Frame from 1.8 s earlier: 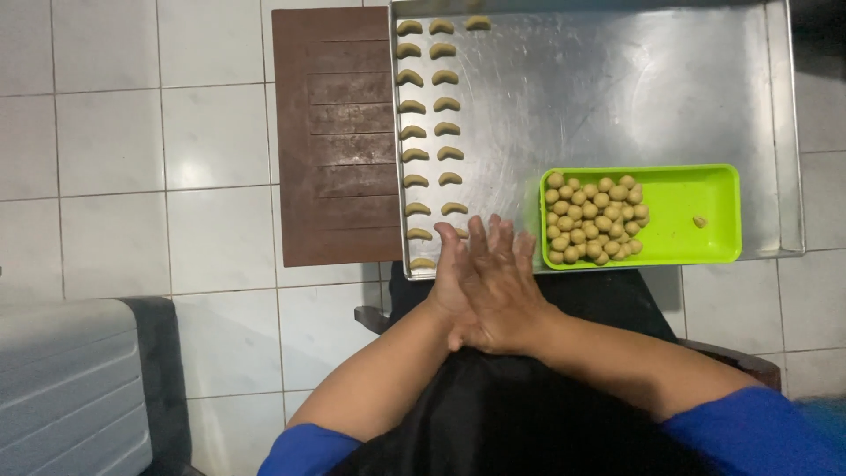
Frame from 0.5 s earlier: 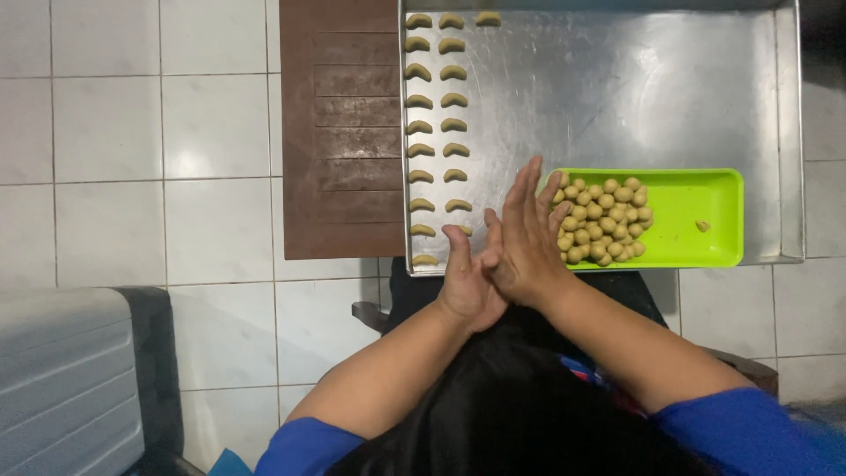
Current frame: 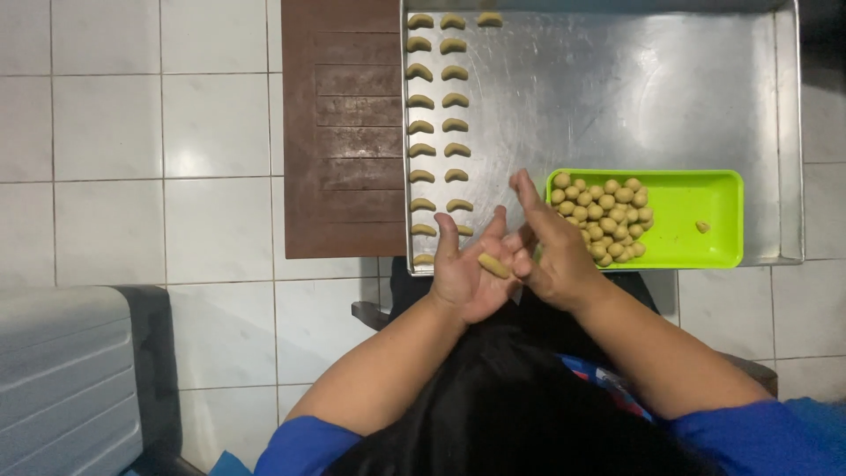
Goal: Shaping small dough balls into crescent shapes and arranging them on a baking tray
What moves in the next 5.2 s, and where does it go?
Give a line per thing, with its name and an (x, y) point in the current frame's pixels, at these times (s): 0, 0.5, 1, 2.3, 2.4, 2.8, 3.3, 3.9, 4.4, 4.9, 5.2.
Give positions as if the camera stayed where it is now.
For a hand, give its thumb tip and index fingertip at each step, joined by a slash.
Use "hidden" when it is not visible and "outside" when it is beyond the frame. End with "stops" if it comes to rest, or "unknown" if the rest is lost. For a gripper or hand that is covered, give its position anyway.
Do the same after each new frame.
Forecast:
small dough piece: (493, 264) (497, 265) hidden (486, 46) stops
small dough piece: (562, 180) (562, 180) (562, 180) (562, 180) (562, 180) (562, 180) (560, 181) (485, 256) hidden hidden hidden
left hand: (426, 216)/(511, 199) (462, 216)/(469, 195) (501, 232)/(478, 199) (475, 221)/(468, 211) (475, 221)/(468, 211) (474, 217)/(470, 208) (479, 207)/(474, 192) (436, 206)/(509, 202) (425, 214)/(489, 202) (459, 205)/(517, 206) (435, 202)/(516, 195)
right hand: (515, 277)/(523, 177) (497, 271)/(493, 255) (503, 263)/(503, 264) (489, 60)/(489, 47) (489, 58)/(488, 45) (521, 111)/(523, 100) (551, 187)/(564, 180) (477, 231)/(468, 173) (449, 329)/(454, 225) (474, 229)/(502, 162) (478, 256)/(494, 189)

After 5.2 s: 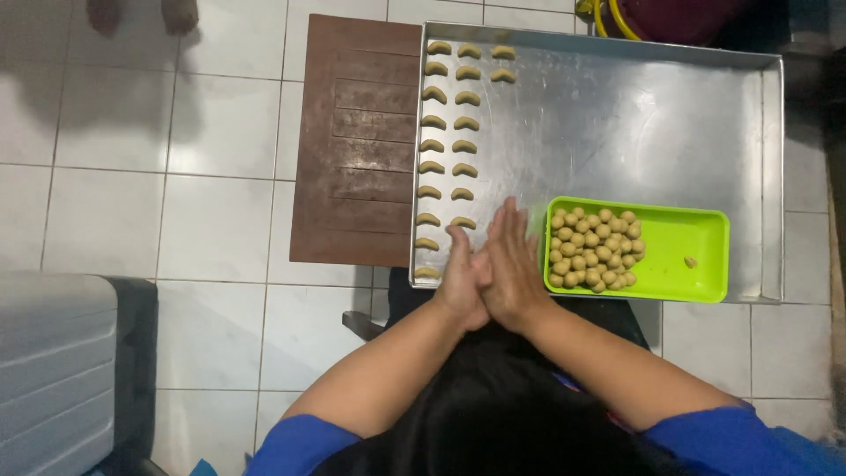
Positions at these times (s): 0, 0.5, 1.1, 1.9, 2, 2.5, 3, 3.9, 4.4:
left hand: (442, 217)/(519, 217) (454, 226)/(518, 227) (452, 205)/(538, 206) (458, 230)/(516, 226) (460, 229)/(524, 228) (447, 228)/(516, 217) (449, 238)/(518, 229) (448, 238)/(517, 212) (442, 218)/(520, 195)
right hand: (479, 273)/(499, 210) (473, 246)/(510, 193) (479, 268)/(525, 206) (493, 258)/(542, 191) (459, 295)/(514, 211) (452, 341)/(488, 244) (495, 243)/(539, 191) (492, 269)/(544, 188) (480, 282)/(516, 204)

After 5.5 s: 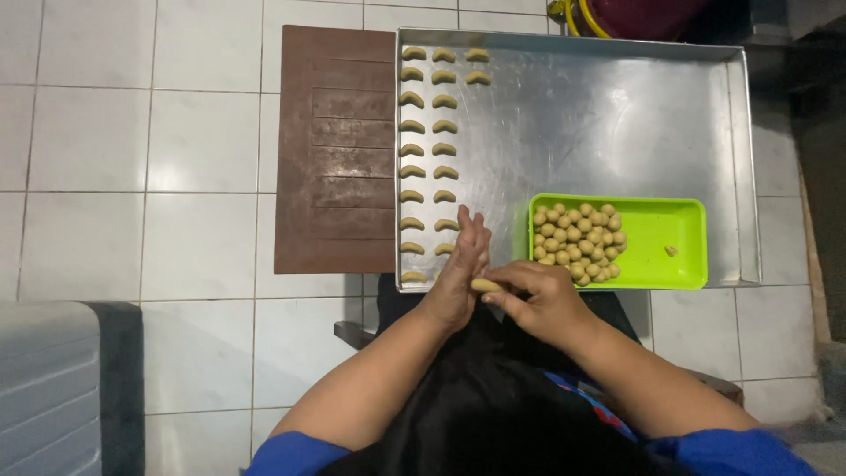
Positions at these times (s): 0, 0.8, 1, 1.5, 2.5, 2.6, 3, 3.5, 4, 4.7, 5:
small dough piece: (485, 284) (505, 135) (491, 105) (476, 100) stops
left hand: (466, 234)/(461, 208) (494, 246)/(453, 223) (491, 253)/(469, 229) (477, 243)/(461, 231) (481, 246)/(456, 231) (482, 243)/(458, 230) (475, 230)/(456, 223) (459, 219)/(477, 220) (422, 216)/(497, 217) (435, 290)/(454, 231) (436, 305)/(456, 208)
right hand: (486, 298)/(486, 276) (505, 148)/(510, 132) (492, 114)/(494, 106) (478, 113)/(483, 99) (520, 156)/(524, 133) (537, 173)/(540, 157) (551, 223)/(551, 213) (511, 246)/(512, 231) (431, 355)/(407, 258) (450, 294)/(465, 214) (450, 311)/(468, 220)

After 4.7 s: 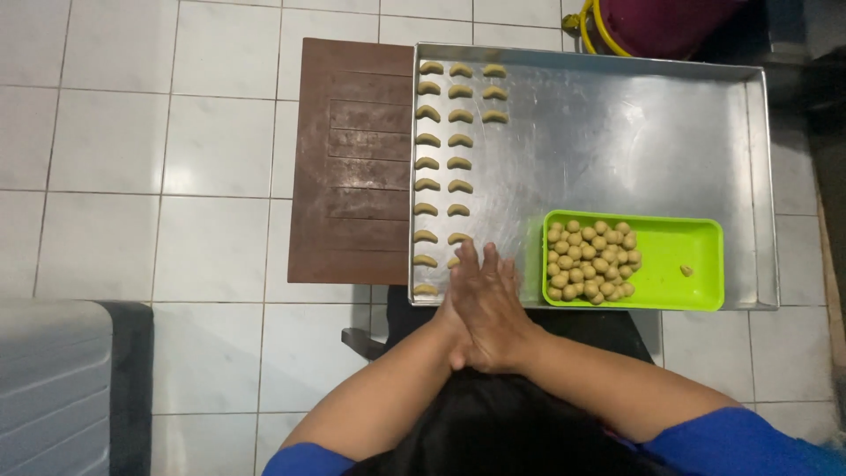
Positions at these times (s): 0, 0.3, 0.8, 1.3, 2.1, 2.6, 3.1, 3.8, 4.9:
left hand: (447, 309)/(467, 250) (449, 325)/(470, 227) (439, 244)/(508, 236) (450, 244)/(507, 240) (456, 245)/(537, 244) (441, 380)/(482, 245) (435, 238)/(518, 231) (448, 240)/(533, 246) (492, 288)/(568, 230)
right hand: (461, 311)/(478, 231) (460, 329)/(481, 237) (450, 367)/(468, 260) (479, 278)/(521, 204) (476, 292)/(530, 200) (459, 323)/(511, 227) (454, 351)/(491, 248) (440, 372)/(465, 259) (505, 317)/(545, 215)

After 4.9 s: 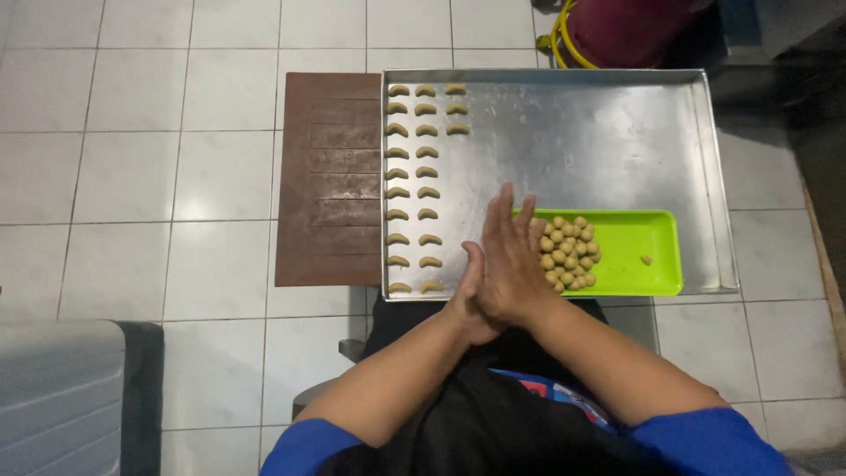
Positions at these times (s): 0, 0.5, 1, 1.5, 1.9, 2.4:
left hand: (443, 267)/(514, 214) (504, 352)/(511, 245) (465, 246)/(561, 252) (487, 335)/(516, 227) (480, 357)/(489, 263) (461, 241)/(539, 239)
right hand: (458, 294)/(493, 202) (519, 313)/(540, 226) (537, 284)/(550, 203) (494, 303)/(511, 230) (485, 315)/(508, 235) (482, 351)/(493, 258)

